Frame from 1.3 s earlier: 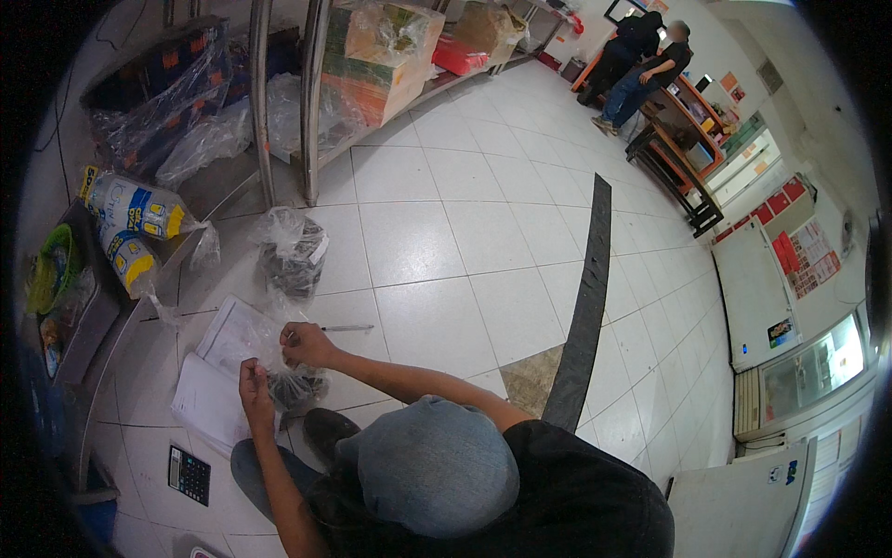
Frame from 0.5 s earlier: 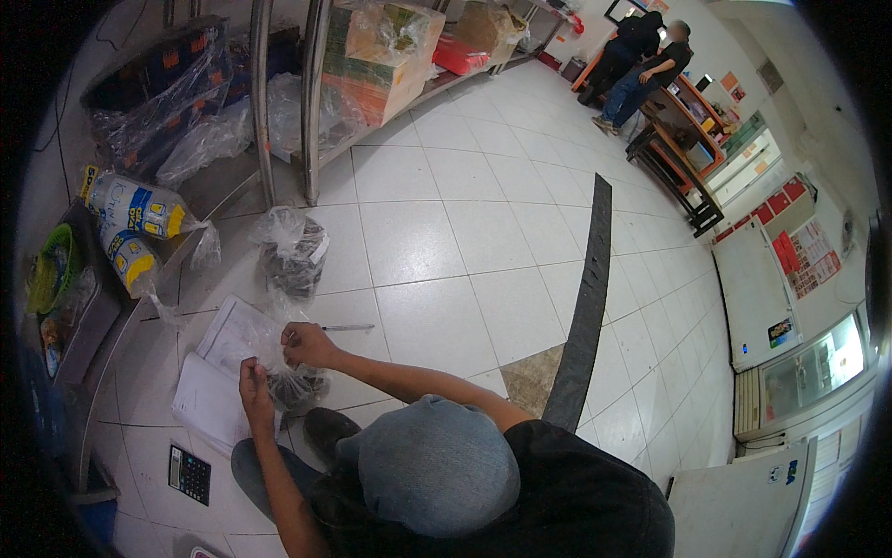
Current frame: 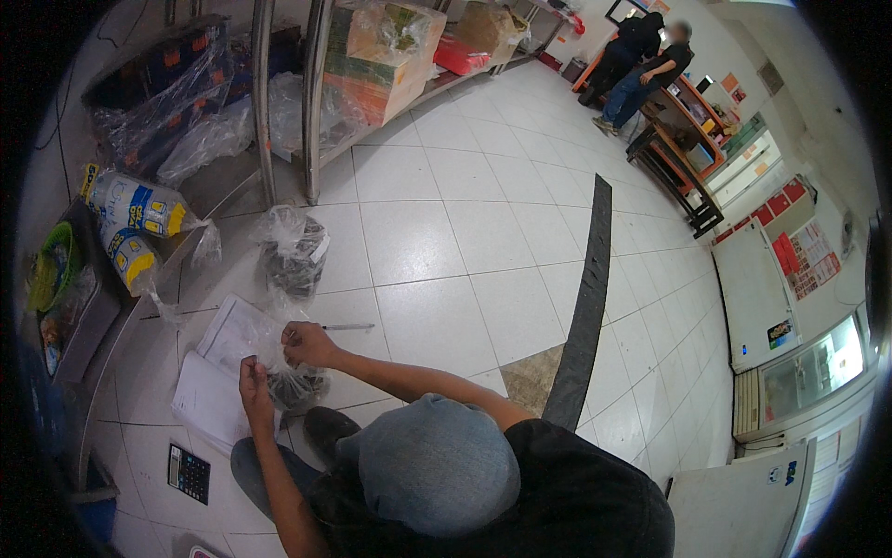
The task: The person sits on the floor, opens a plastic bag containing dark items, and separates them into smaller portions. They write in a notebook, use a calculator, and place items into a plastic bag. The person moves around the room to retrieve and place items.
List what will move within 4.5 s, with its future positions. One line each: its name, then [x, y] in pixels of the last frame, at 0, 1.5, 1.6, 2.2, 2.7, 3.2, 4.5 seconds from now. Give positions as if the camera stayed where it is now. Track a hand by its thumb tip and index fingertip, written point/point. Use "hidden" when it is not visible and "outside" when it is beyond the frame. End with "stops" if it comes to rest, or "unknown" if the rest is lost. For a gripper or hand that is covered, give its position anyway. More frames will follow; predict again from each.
left hand: [260, 364]/[262, 361] [260, 364]/[262, 361] [259, 364]/[260, 360] [260, 364]/[259, 358] [260, 364]/[250, 360] [224, 363]/[210, 361] [264, 354]/[253, 343]
right hand: [288, 349]/[288, 343] [288, 350]/[289, 343] [288, 351]/[289, 344] [289, 350]/[289, 344] [288, 350]/[290, 344] [289, 382]/[286, 364] [290, 360]/[289, 342]

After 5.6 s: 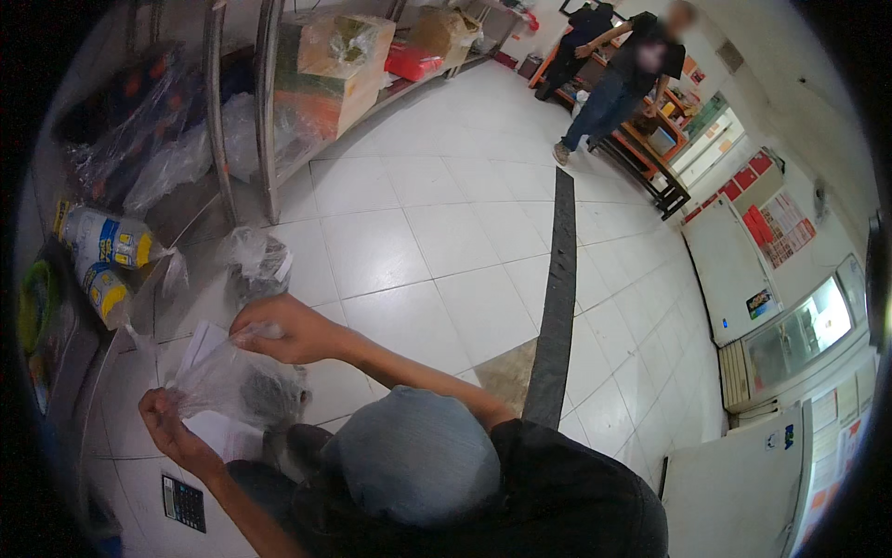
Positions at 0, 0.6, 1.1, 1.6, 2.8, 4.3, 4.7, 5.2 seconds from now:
clear plastic bag of dark packets: [248, 384] [258, 374] [264, 374] [260, 374] [255, 375] [250, 376] [256, 385] [262, 379]
left hand: [159, 400]/[167, 391] [180, 374]/[174, 381] [190, 367]/[177, 374] [202, 402]/[173, 379] [209, 429]/[157, 385] [206, 456]/[182, 411] [221, 460]/[190, 407] [266, 457]/[249, 439]
right hand: [247, 339]/[239, 333] [249, 321]/[255, 321] [247, 310]/[249, 311] [243, 303]/[248, 306] [256, 297]/[252, 296] [272, 271]/[277, 274] [264, 307]/[249, 294] [258, 295]/[263, 290]

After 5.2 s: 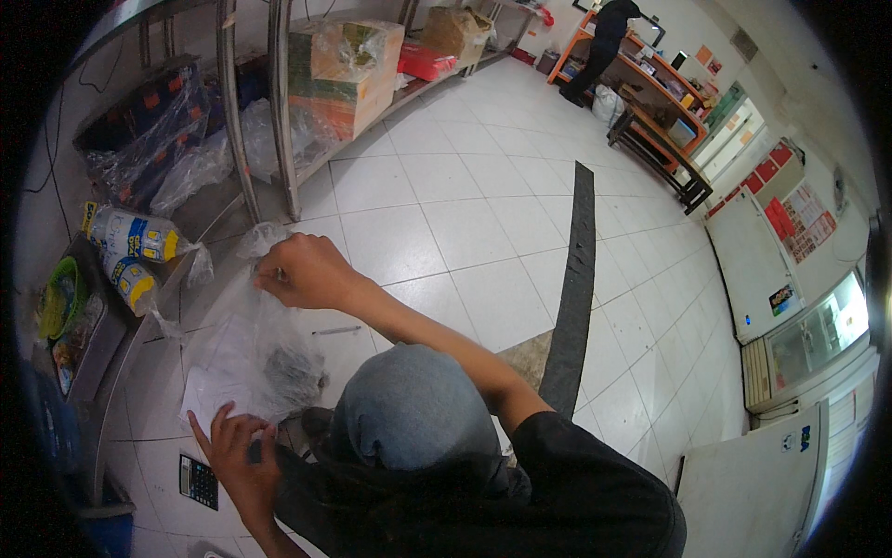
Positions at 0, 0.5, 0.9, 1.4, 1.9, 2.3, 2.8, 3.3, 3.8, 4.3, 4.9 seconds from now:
clear plastic bag of dark packets: [269, 360] [257, 343] [264, 357] [259, 346] [242, 375] [242, 389] [283, 364] [311, 358] [318, 348] stops
left hand: [269, 431]/[254, 413] [289, 440]/[284, 425] [326, 424]/[317, 415] [319, 430]/[308, 424] [285, 451]/[280, 452] [309, 441]/[306, 432] [344, 398]/[338, 383] [294, 400]/[267, 364] [296, 399]/[257, 365] stops
right hand: [268, 285]/[272, 281] [278, 271]/[274, 266] [256, 272]/[254, 268] [256, 239]/[263, 221] [258, 237]/[258, 233] [248, 336]/[234, 332] [310, 375]/[292, 371] [300, 368]/[285, 361] [298, 371]/[275, 342] [294, 368]/[279, 351] [307, 380]/[292, 367]

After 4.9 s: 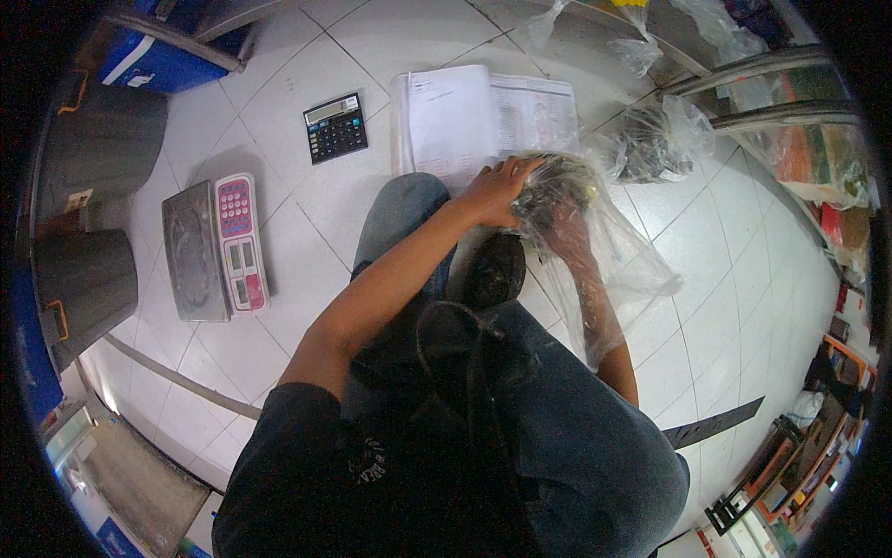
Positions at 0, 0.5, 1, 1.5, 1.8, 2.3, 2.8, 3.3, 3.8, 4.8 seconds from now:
clear plastic bag of dark packets: [585, 230] [591, 240] [592, 240] [602, 267] [567, 220] stops
handful of dark sauce packets: hidden [578, 226] [637, 252] [773, 323] [596, 130] [543, 150] [508, 132] [484, 120] [493, 118] [519, 107]
left hand: [517, 223]/[540, 159] [519, 216]/[542, 175] [516, 199]/[516, 184] [510, 201]/[523, 162] [538, 104]/[578, 99] [535, 140]/[539, 133] [516, 140]/[506, 131] [490, 120]/[481, 116] [501, 122]/[491, 116] [507, 118]/[495, 105]
right hand: [536, 220]/[543, 196] [565, 233]/[576, 216] [634, 247]/[645, 238] [753, 340]/[797, 314] [630, 134]/[638, 111] [591, 123]/[573, 119] [576, 143]/[573, 136] [526, 129]/[531, 116] [526, 135]/[537, 125] [666, 174]/[650, 182]

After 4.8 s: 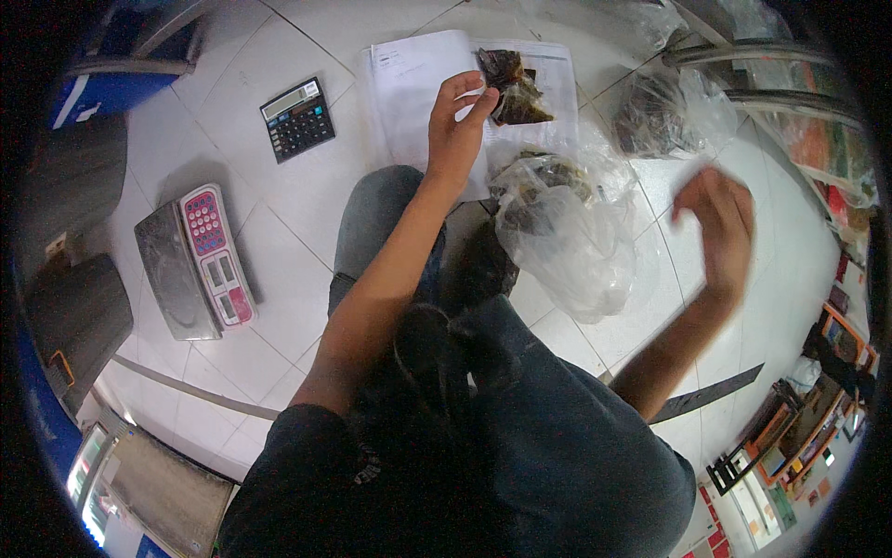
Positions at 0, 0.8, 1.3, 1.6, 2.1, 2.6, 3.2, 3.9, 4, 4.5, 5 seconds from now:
clear plastic bag of dark packets: [571, 227] [583, 221] [588, 230] [610, 247] [610, 247] [581, 227] [591, 248] [591, 248] [587, 251] [577, 237] [605, 247]
dark sauce packet: hidden hidden [571, 225] [735, 327] [519, 98] [519, 98] [519, 98] hidden hidden hidden hidden
dark sauce packet: hidden hidden hidden hidden hidden hidden [729, 323] [509, 116] stops
left hand: [502, 95]/[488, 78] [515, 109]/[506, 91] [511, 110]/[508, 95] [500, 106]/[495, 95] [480, 98]/[475, 89] [488, 103]/[484, 93] [483, 100]/[477, 92] [487, 101]/[484, 91] [492, 102]/[489, 94] [491, 104]/[487, 97] [482, 102]/[480, 94]
right hand: [696, 184]/[675, 186] [562, 217]/[575, 185] [570, 230]/[574, 215] [741, 329]/[752, 296] [756, 237]/[748, 220] [560, 213]/[562, 193] [749, 322]/[744, 300] [681, 339]/[670, 333] [634, 303]/[623, 286] [540, 218]/[537, 194] [717, 349]/[720, 331]

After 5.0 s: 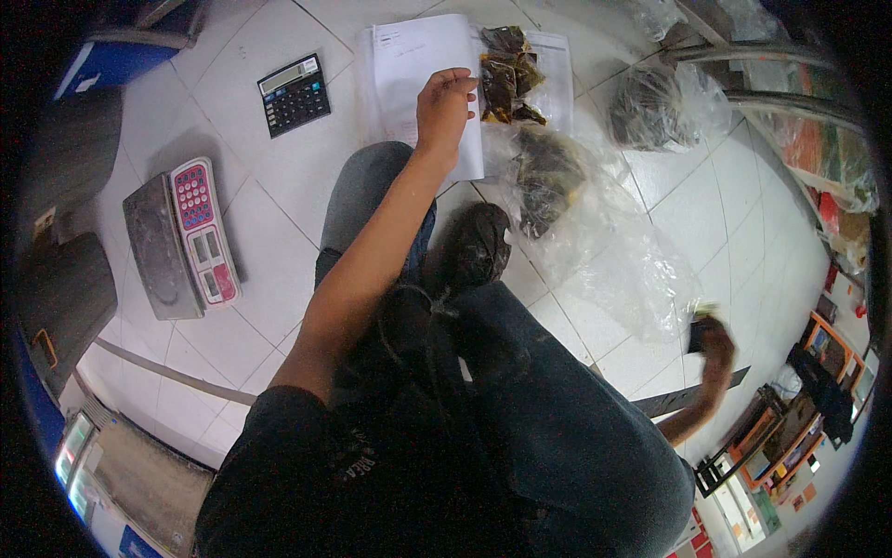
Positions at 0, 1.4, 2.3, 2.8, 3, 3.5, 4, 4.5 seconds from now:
clear plastic bag of dark packets: [592, 226] [567, 213] [564, 215] [564, 215] [564, 215] [561, 211] [568, 228] [571, 218]
dark sauce packet: [702, 332] [501, 86] [501, 86] hidden hidden hidden hidden hidden
dark sauce packet: hidden hidden [722, 324] [506, 81] stops
dark sauce packet: hidden hidden hidden hidden hidden hidden [584, 266] [692, 160]
left hand: [469, 82]/[466, 76] [467, 86]/[467, 79] [468, 81]/[465, 74] [467, 79]/[466, 73] [462, 82]/[462, 74] [467, 81]/[468, 76] [483, 84]/[484, 77] [469, 80]/[470, 74]
right hand: [709, 330]/[711, 313] [570, 204]/[568, 176] [737, 338]/[735, 321] [576, 132]/[577, 104] [655, 257]/[657, 241] [553, 208]/[547, 181] [584, 289]/[593, 272] [697, 188]/[710, 168]

